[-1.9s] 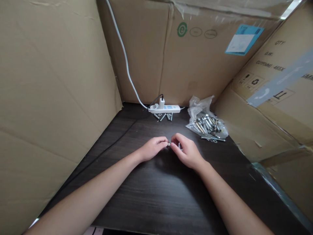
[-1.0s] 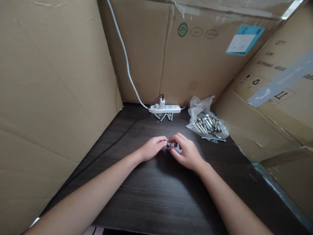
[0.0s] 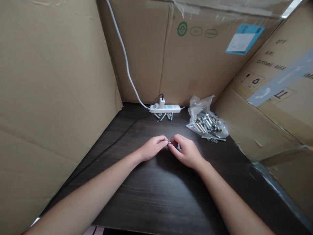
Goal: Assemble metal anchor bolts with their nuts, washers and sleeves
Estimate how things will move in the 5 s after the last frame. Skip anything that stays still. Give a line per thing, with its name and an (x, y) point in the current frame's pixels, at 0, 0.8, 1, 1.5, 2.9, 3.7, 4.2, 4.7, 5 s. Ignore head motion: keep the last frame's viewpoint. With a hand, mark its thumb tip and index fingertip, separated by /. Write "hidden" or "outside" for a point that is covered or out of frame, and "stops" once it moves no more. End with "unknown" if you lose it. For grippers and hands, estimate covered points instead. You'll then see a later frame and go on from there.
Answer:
right hand: (171, 146)/(171, 146) (171, 144)/(171, 146) (172, 146)/(169, 145) (170, 144)/(172, 150) (170, 143)/(171, 148) (169, 144)/(173, 151) stops

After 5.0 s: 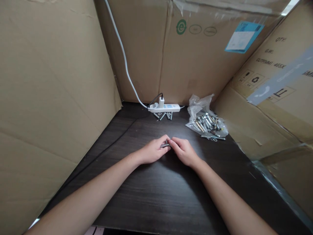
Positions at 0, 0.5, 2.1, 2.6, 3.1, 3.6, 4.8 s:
assembled metal anchor bolt: (165, 146) (167, 144) (202, 123) (215, 119) hidden hidden hidden
left hand: (171, 148)/(171, 147) (170, 148)/(169, 148) (166, 142)/(167, 146) (164, 144)/(166, 147) (164, 144)/(166, 146) unknown
right hand: (169, 141)/(174, 150) (170, 141)/(174, 151) (196, 122)/(198, 124) (212, 117)/(213, 120) unknown

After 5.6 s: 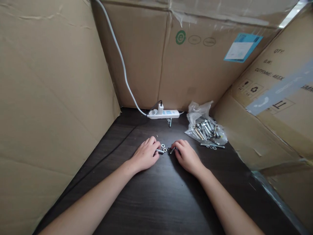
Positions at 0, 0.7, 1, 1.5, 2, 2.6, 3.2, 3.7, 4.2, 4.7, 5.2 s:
steel expansion sleeve: (159, 151) (162, 146) (164, 147) (167, 153) (169, 152) (178, 149) (177, 151) stops
flat steel washer: (163, 146) hidden hidden hidden hidden (164, 148) (161, 149) (159, 149) (158, 151) (158, 151) (161, 152)
left hand: (157, 152)/(160, 151) (161, 149)/(163, 148) (163, 150)/(165, 149) (166, 156)/(167, 155) (165, 153)/(169, 152) (162, 153)/(167, 149) (160, 152)/(163, 150) (160, 152)/(160, 150) (159, 152)/(159, 152) (159, 152)/(159, 152) (161, 153)/(161, 154)
right hand: (177, 150)/(172, 150) (176, 149)/(171, 147) (175, 151)/(170, 149) (171, 157)/(167, 150) (172, 156)/(167, 152) (178, 151)/(176, 154) (176, 152)/(176, 156) (172, 152)/(169, 148) (172, 153)/(170, 151) (173, 154)/(172, 152) (172, 154)/(172, 156)

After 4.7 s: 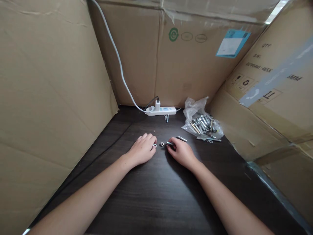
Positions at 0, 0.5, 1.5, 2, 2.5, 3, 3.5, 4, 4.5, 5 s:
threaded steel bolt: (171, 144) (170, 145) (167, 148) (167, 150) (166, 150) (167, 151) (169, 145) stops
steel expansion sleeve: (173, 145) (172, 146) (170, 150) (169, 151) (169, 151) (169, 152) (171, 146) (170, 144) hidden hidden
flat steel washer: (155, 146) (157, 146) (164, 147) (164, 150) (164, 150) (165, 151) hidden hidden hidden hidden
left hand: (155, 146)/(156, 146) (158, 146)/(157, 148) (164, 147)/(164, 148) (163, 147)/(163, 147) (164, 151)/(164, 150) (164, 152)/(166, 150) (163, 152)/(164, 148) (163, 149)/(165, 145) (164, 148)/(167, 145) (162, 147)/(166, 142)
right hand: (169, 147)/(169, 146) (168, 147)/(168, 149) (165, 150)/(166, 154) (165, 152)/(166, 155) (164, 153)/(164, 155) (164, 153)/(163, 154) (164, 147)/(166, 150) (165, 146)/(167, 149) (166, 148)/(165, 150) (168, 144)/(165, 146)

